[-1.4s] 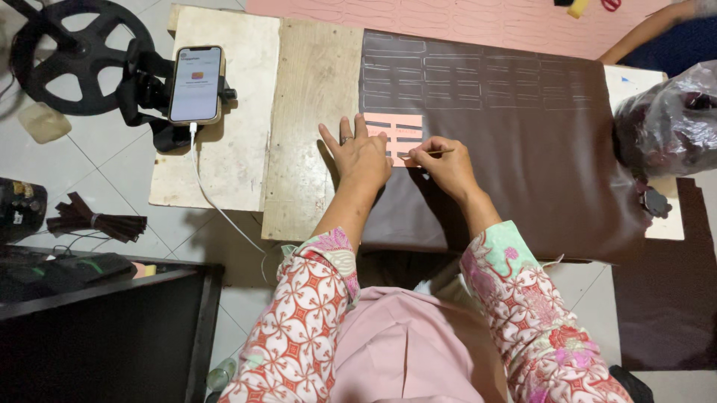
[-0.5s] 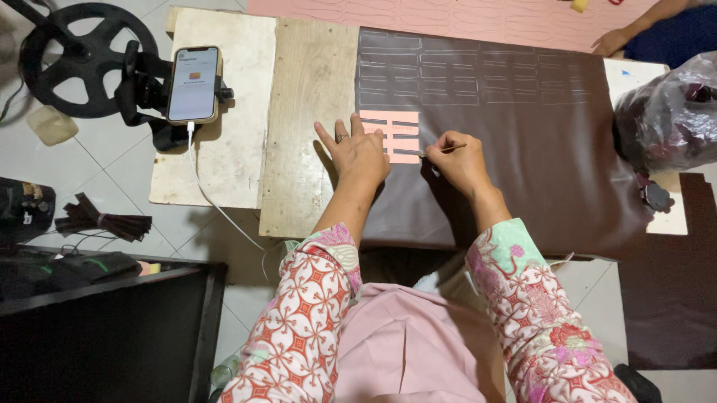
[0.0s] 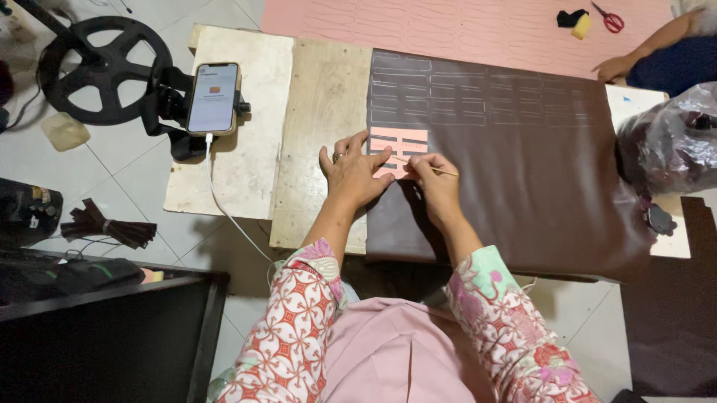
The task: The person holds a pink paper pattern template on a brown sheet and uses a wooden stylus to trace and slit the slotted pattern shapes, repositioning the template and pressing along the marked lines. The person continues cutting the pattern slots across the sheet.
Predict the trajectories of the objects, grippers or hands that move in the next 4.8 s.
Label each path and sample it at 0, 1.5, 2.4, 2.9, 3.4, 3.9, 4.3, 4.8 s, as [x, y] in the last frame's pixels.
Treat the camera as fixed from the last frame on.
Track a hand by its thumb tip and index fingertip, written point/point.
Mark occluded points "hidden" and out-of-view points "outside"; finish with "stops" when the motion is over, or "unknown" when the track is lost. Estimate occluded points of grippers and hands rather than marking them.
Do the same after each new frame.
thin wooden stylus: [436, 170] [397, 176] [396, 174] [396, 178] [401, 178] [404, 178] [422, 178] [425, 177]
left hand: [390, 177]/[393, 154] [369, 179]/[394, 156] [385, 164]/[395, 148] [373, 171]/[394, 154] [375, 170]/[393, 155] [380, 170]/[393, 156] [379, 172]/[394, 155] [393, 177]/[393, 154]
right hand: [411, 150]/[409, 155] [381, 167]/[385, 176] [381, 167]/[386, 174] [380, 170]/[385, 177] [383, 171]/[389, 178] [390, 172]/[399, 178] [405, 173]/[413, 178] [407, 172]/[416, 178]

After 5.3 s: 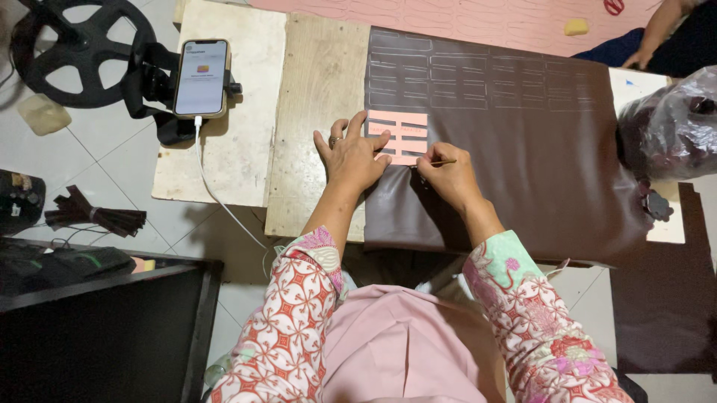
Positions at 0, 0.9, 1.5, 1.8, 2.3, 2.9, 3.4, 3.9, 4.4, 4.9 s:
thin wooden stylus: [436, 163] [438, 165] [443, 165] [446, 165] [452, 166] [452, 166] [452, 170] [458, 171] [453, 169] [451, 175]
left hand: [390, 163]/[390, 140] [395, 161]/[406, 160] [398, 160]/[406, 162] [396, 161]/[405, 163] [394, 162]/[405, 163] [398, 165]/[404, 162] [423, 160]/[409, 148] [421, 161]/[411, 154] stops
right hand: [419, 158]/[426, 165] [418, 158]/[426, 161] [424, 159]/[429, 161] [426, 158]/[430, 162] [431, 156]/[433, 162] [434, 155]/[435, 160] [437, 158]/[439, 162] [440, 155]/[441, 161] [437, 152]/[440, 157] [435, 157]/[439, 163]

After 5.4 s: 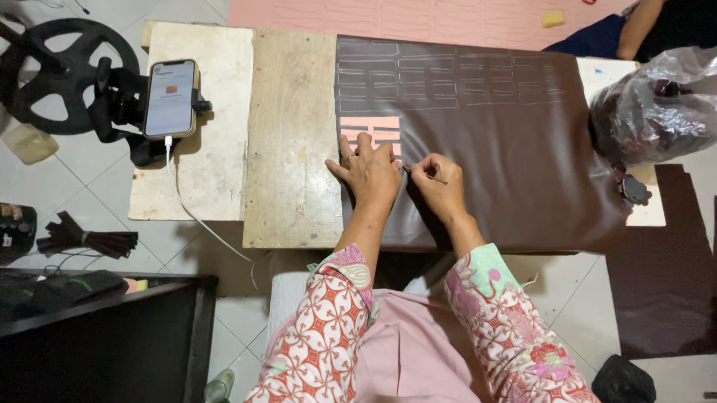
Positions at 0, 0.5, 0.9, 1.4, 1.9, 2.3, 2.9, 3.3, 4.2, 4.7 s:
pink slotted paper template: [371, 141] [371, 141] [372, 142] [372, 142] [388, 143] [382, 146] [369, 184] [367, 172] [374, 142] [373, 140]
thin wooden stylus: [429, 176] [451, 179] [418, 186] [417, 185] [421, 185] [420, 186] [417, 196] [412, 197] [409, 162] [409, 161]
left hand: [399, 164]/[392, 158] [399, 163]/[393, 159] [394, 165]/[395, 157] [319, 188]/[320, 172] [306, 185]/[300, 168] [306, 186]/[300, 168] [305, 186]/[300, 169] [306, 187]/[300, 170] [328, 181]/[321, 152] [361, 170]/[341, 130]
right hand: [411, 160]/[415, 165] [428, 146]/[426, 148] [395, 168]/[394, 161] [395, 170]/[395, 165] [400, 169]/[403, 164] [403, 168]/[401, 166] [402, 183]/[398, 182] [387, 192]/[394, 187] [386, 164]/[389, 149] [386, 164]/[389, 147]

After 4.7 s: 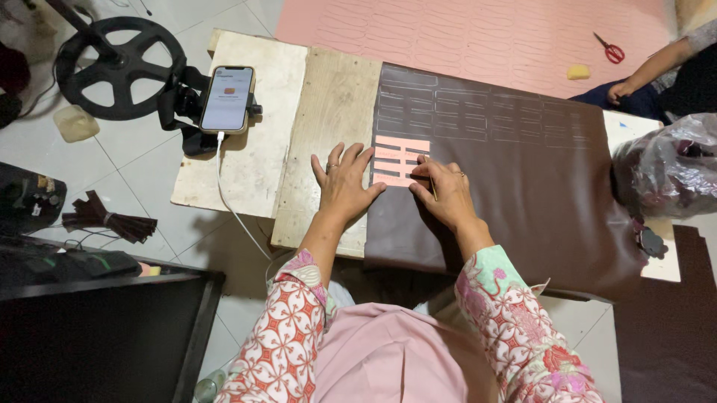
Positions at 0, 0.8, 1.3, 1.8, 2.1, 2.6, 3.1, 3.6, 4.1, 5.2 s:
thin wooden stylus: [432, 186] [433, 187] [430, 190] [424, 194] [423, 197] [422, 201] [417, 201] [422, 195] [424, 197] [429, 197]
left hand: [386, 188]/[372, 148] [375, 184]/[372, 160] [358, 178]/[365, 173] [386, 189]/[379, 172] [387, 188]/[382, 174] [384, 187]/[384, 170] [389, 193]/[384, 175] [387, 187]/[387, 169] stops
right hand: [410, 186]/[415, 171] [412, 186]/[416, 171] [409, 189]/[411, 172] [407, 187]/[407, 177] [406, 186]/[407, 177] [404, 189]/[405, 180] [404, 194]/[405, 187] [406, 187]/[408, 179] [407, 188]/[410, 180] [411, 188]/[417, 179]

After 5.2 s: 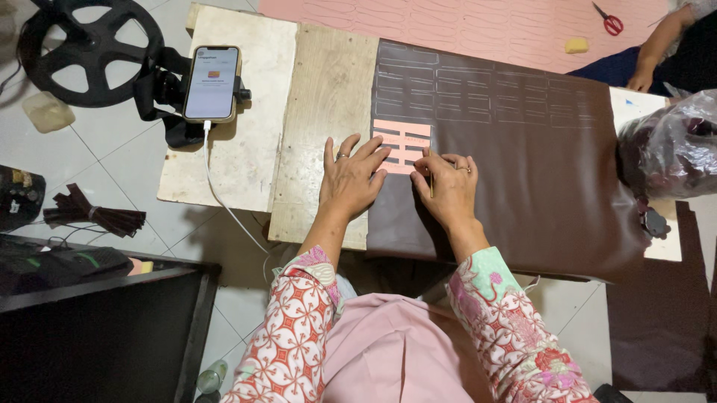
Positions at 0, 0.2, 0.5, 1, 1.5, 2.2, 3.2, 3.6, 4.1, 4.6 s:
thin wooden stylus: [431, 184] [430, 184] [428, 186] [427, 187] [426, 190] [420, 148] [409, 113] stops
left hand: [384, 172]/[387, 150] [384, 172]/[386, 150] [385, 174]/[386, 154] [382, 172]/[384, 158] [364, 163]/[379, 144] [388, 177]/[386, 156] [396, 167]/[393, 145] [398, 169]/[395, 144] stops
right hand: [413, 174]/[419, 164] [413, 175]/[418, 165] [412, 177]/[418, 169] [412, 178]/[417, 171] [412, 178]/[418, 172] [419, 137]/[413, 119] [384, 104]/[388, 97] [387, 104]/[390, 96] [385, 107]/[389, 99] [383, 108]/[385, 101]

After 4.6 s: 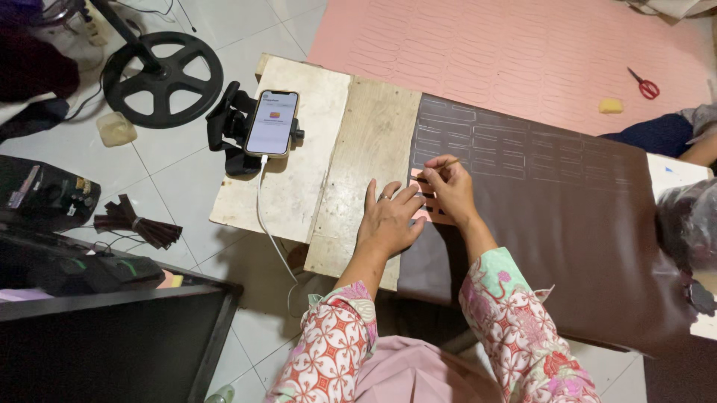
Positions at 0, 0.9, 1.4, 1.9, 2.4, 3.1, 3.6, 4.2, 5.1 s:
pink slotted paper template: [434, 197] [434, 198] [431, 197] [433, 198] [431, 196] [432, 196] [444, 253] [500, 326] [446, 355]
thin wooden stylus: [443, 166] [432, 165] [430, 163] [437, 163] [436, 168] [441, 200] [457, 241] [538, 343] hidden
left hand: [425, 218]/[424, 200] [424, 211]/[424, 192] [424, 214]/[421, 197] [424, 217]/[420, 200] [425, 214]/[421, 189] outside outside outside outside
right hand: [419, 158]/[421, 152] [417, 158]/[420, 152] [416, 157]/[419, 152] [424, 157]/[424, 152] [429, 160]/[431, 153] [419, 205]/[429, 172] [435, 257]/[458, 213] [513, 325]/[502, 320] [465, 357]/[461, 351]

